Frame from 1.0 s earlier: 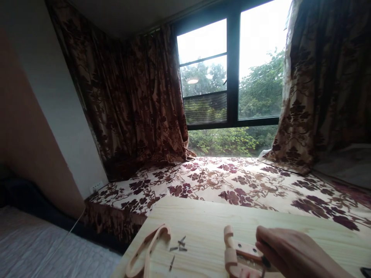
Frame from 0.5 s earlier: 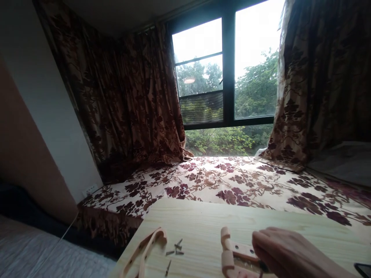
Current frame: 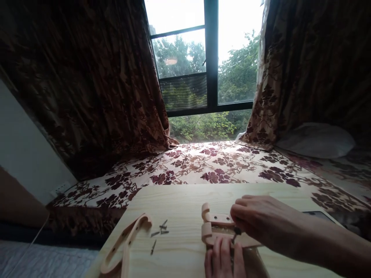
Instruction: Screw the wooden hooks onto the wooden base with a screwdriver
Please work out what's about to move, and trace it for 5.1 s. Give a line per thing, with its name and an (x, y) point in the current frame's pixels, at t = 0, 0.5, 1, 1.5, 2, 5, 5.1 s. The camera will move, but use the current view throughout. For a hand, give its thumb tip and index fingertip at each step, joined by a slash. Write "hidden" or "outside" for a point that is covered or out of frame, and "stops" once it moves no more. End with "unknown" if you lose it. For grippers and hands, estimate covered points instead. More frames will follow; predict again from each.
black-handled screwdriver: (238, 229) (235, 226) (236, 227) (234, 227) (238, 223) (269, 228) (273, 244)
left hand: (230, 253)/(240, 244) outside/(239, 243) outside/(238, 241) outside/(239, 242) outside/(238, 242) (245, 270)/(242, 255) outside/(243, 256)
right hand: (239, 221)/(245, 230) (233, 214)/(240, 224) (235, 218)/(243, 229) (233, 220)/(240, 230) (237, 220)/(241, 227) (275, 236)/(278, 246) (274, 249)/(266, 241)

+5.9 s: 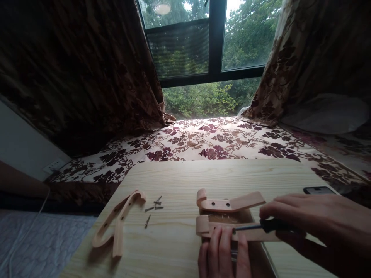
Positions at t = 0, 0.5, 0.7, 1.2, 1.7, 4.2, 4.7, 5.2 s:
black-handled screwdriver: (257, 227) (241, 228) (236, 228) (242, 222) (241, 224) (237, 227) (239, 227) (239, 222)
left hand: (231, 248)/(245, 238) (254, 269)/(243, 237) outside/(244, 239) (246, 257)/(244, 237) (253, 263)/(242, 236) unknown

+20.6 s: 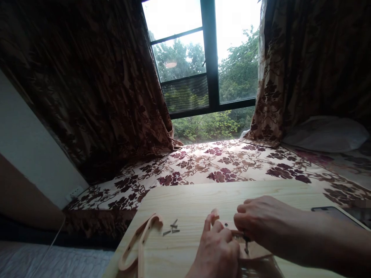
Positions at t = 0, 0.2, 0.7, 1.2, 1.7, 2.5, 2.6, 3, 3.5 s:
right hand: (250, 233)/(249, 240) (252, 234)/(246, 240) (263, 235)/(254, 239) (257, 227)/(252, 234) (254, 230)/(249, 236) (257, 230)/(253, 237) (255, 227)/(253, 234) (256, 230)/(254, 241) (256, 233)/(257, 243)

